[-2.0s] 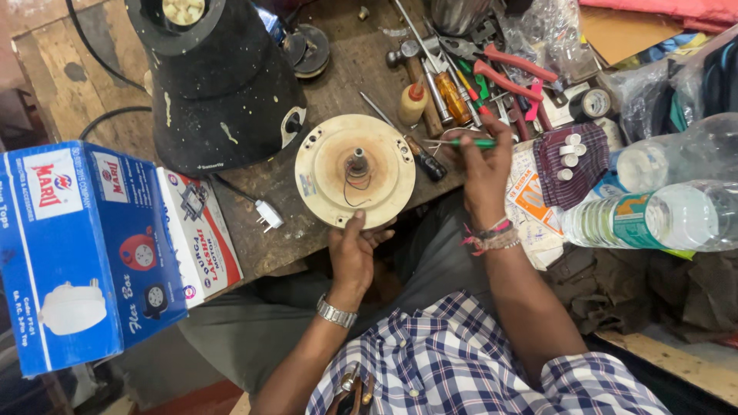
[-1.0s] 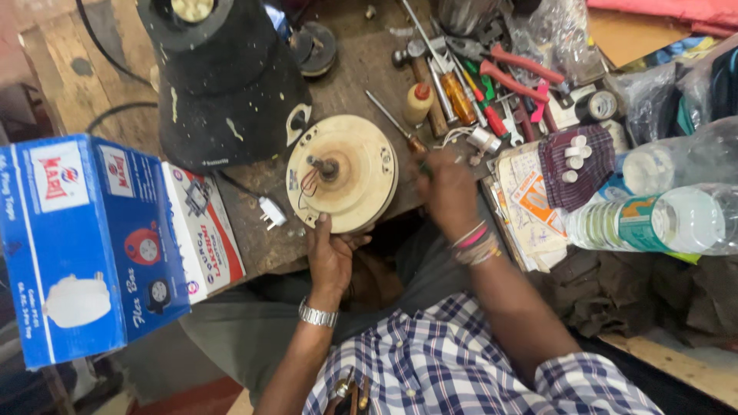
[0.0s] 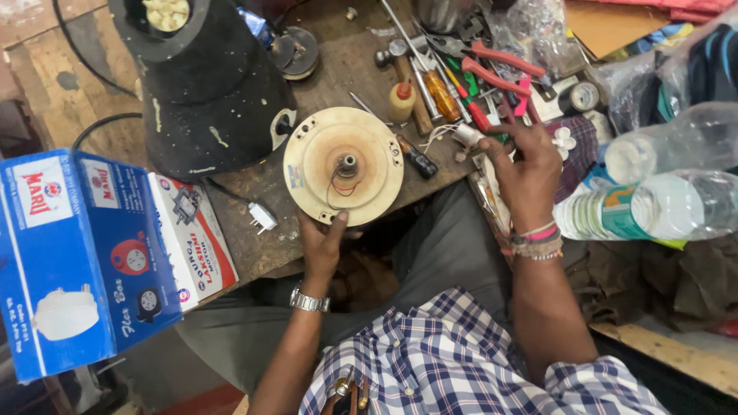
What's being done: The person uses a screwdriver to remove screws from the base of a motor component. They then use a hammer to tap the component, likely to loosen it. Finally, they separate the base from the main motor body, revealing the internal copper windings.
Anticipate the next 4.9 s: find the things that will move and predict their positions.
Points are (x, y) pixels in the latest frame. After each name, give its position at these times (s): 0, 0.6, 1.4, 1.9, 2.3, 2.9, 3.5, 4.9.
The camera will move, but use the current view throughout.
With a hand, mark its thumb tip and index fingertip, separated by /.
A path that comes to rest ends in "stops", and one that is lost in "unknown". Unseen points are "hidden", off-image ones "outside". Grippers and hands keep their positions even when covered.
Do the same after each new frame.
small green screwdriver: (498, 137) (497, 129) (493, 119) hidden hidden hidden hidden hidden
left hand: (343, 211)/(320, 188) (323, 204)/(312, 181) (342, 220)/(285, 189) (358, 224)/(287, 189) (351, 216)/(282, 188) (354, 217)/(283, 188) (299, 144)/(201, 137) (323, 163)/(297, 138)
right hand: (484, 139)/(496, 125) (491, 137)/(496, 119) (483, 118)/(489, 109) (474, 105)/(479, 97) (471, 104)/(474, 93) (477, 93)/(481, 75) (439, 195)/(440, 183) (465, 106)/(465, 87)

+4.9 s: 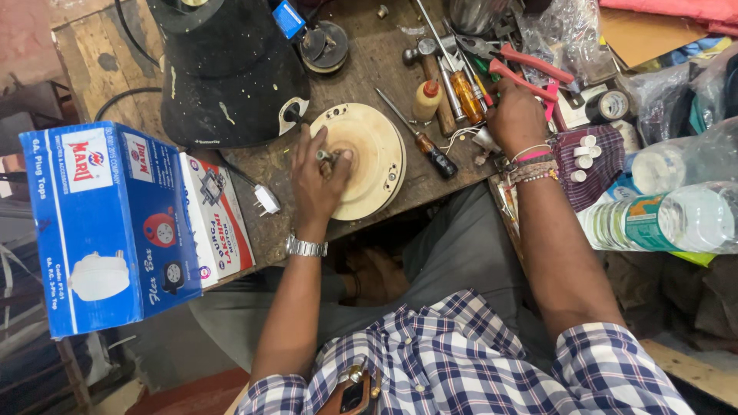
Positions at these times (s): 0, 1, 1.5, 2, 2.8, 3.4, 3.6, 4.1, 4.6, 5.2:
long screwdriver with red and green handle: (483, 92) (478, 88) (474, 105) (504, 204) (489, 259) (480, 262) (467, 255) (411, 288) (468, 232) (397, 171)
left hand: (349, 157)/(325, 131) (347, 157)/(322, 133) (346, 159)/(323, 136) (350, 159)/(326, 133) (351, 158)/(326, 133) (348, 161)/(325, 136) (347, 159)/(325, 135) (351, 163)/(328, 137) (337, 215)/(294, 192) (298, 170)/(303, 161)
right hand: (493, 110)/(494, 91) (488, 99)/(496, 80) (480, 128)/(486, 112) (514, 219)/(524, 202) (501, 276)/(504, 254) (494, 290)/(484, 263) (487, 270)/(473, 263) (431, 308)/(420, 294) (451, 245)/(456, 240) (393, 185)/(402, 165)

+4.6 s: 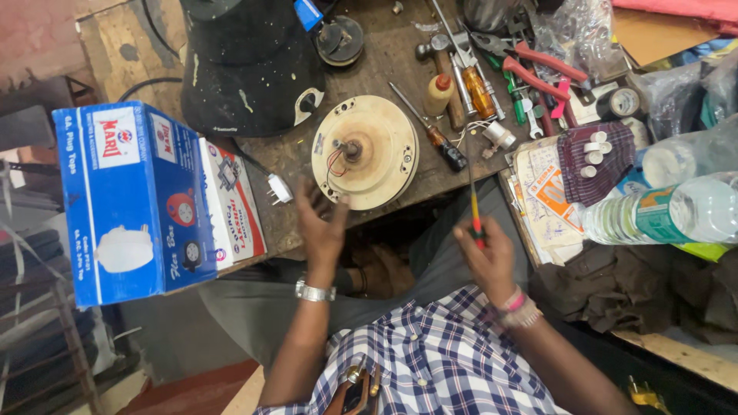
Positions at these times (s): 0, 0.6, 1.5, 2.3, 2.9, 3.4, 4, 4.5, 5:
round cream fan motor: (364, 152) (359, 155) (355, 172) (397, 123) (391, 89) (381, 107) (407, 77) (400, 95) (355, 150)
long screwdriver with red and green handle: (475, 212) (411, 146) (419, 175) (449, 144) (498, 167) (493, 152) (434, 200) (481, 179) (505, 140)
left hand: (345, 197)/(303, 175) (307, 154)/(312, 146) (312, 170)/(299, 153) (392, 84)/(368, 65) (398, 29)/(370, 26) (388, 60)/(367, 35) (411, 25)/(359, 19) (388, 59)/(374, 34) (320, 156)/(300, 116)
right hand: (456, 230)/(461, 226) (402, 168)/(411, 149) (405, 200)/(409, 195) (436, 170)/(434, 162) (476, 185)/(479, 178) (479, 170)/(481, 162) (425, 215)/(416, 214) (466, 193)/(463, 185) (499, 160)/(512, 146)

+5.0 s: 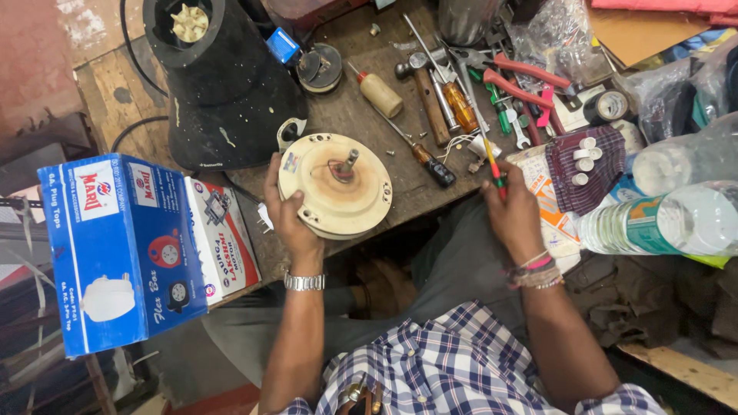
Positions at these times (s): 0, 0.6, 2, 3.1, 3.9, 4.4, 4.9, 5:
round cream fan motor: (334, 186) (332, 201) stops
long screwdriver with red and green handle: (491, 158) (494, 127) stops
small oil bottle with red nozzle: (379, 95) (375, 94) (387, 22) stops
screwdriver with black and amber handle: (417, 151) hidden (390, 126) (391, 171) stops
left hand: (299, 195)/(277, 155) (290, 230)/(274, 194) (283, 230)/(272, 192) (287, 224)/(273, 189) stops
right hand: (486, 179)/(499, 163) (391, 115)/(398, 87) (398, 150)/(397, 147) (409, 140)/(409, 133) (526, 119)/(531, 112) (539, 167)/(544, 158) stops

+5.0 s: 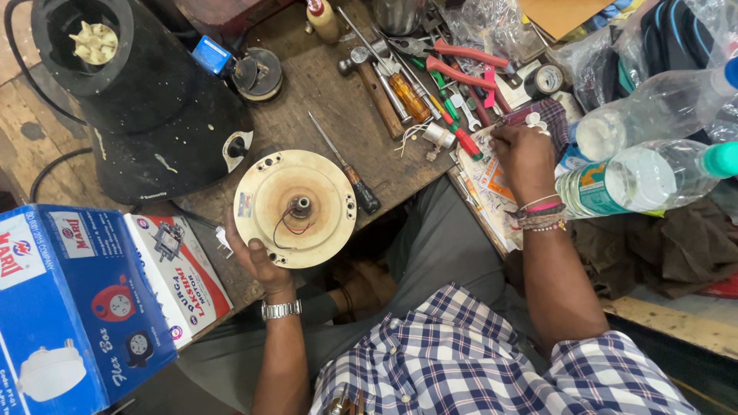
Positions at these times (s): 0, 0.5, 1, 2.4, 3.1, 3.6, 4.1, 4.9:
round cream fan motor: (295, 209) (293, 209) (291, 210) (320, 159) (328, 141) (333, 147) (333, 148) (334, 169)
long screwdriver with red and green handle: (444, 114) (444, 114) (444, 114) (441, 107) (497, 140) (433, 151) (353, 85) (370, 88)
left hand: (252, 243)/(232, 208) (251, 243)/(230, 209) (250, 244)/(226, 211) (318, 150)/(268, 116) (347, 136)/(289, 73) (358, 147)/(302, 77) (356, 153)/(304, 78) (351, 145)/(309, 83)
right hand: (491, 140)/(494, 133) (484, 146)/(488, 142) (359, 221)/(358, 185) (456, 136)/(458, 120) (554, 183)/(655, 171) (482, 192)/(558, 183) (340, 89)/(338, 26) (296, 126)/(312, 124)

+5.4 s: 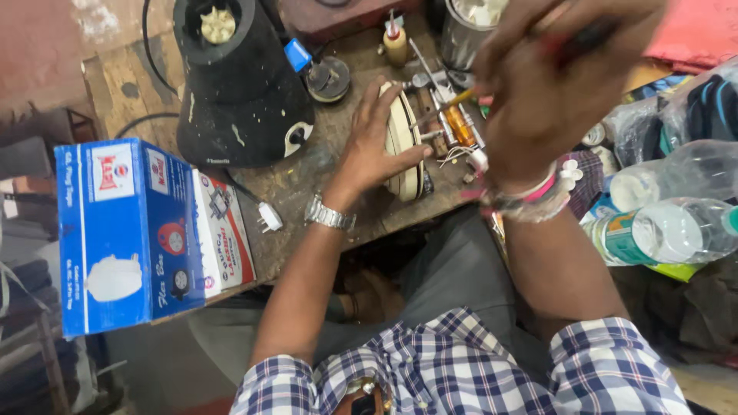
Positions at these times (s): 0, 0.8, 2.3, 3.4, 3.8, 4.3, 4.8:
round cream fan motor: (402, 143) (385, 191) (374, 146) (370, 151) stops
long screwdriver with red and green handle: (473, 92) (475, 257) (531, 146) (521, 99) (536, 110) (502, 107) (498, 91)
red-handled pliers: (502, 93) (502, 93) (502, 93) (528, 100) (484, 86) (533, 121) hidden
left hand: (423, 155)/(395, 87) (400, 227)/(389, 190) (381, 149)/(350, 108) (351, 199)/(307, 177) (346, 204)/(307, 185) (343, 205)/(308, 185) (340, 209)/(317, 190)
right hand: (502, 41)/(520, 31) (548, 307)/(550, 307) (453, 148)/(457, 154) (478, 99)/(492, 88) (479, 103)/(496, 93) (480, 99)/(484, 100) (478, 101)/(496, 101)

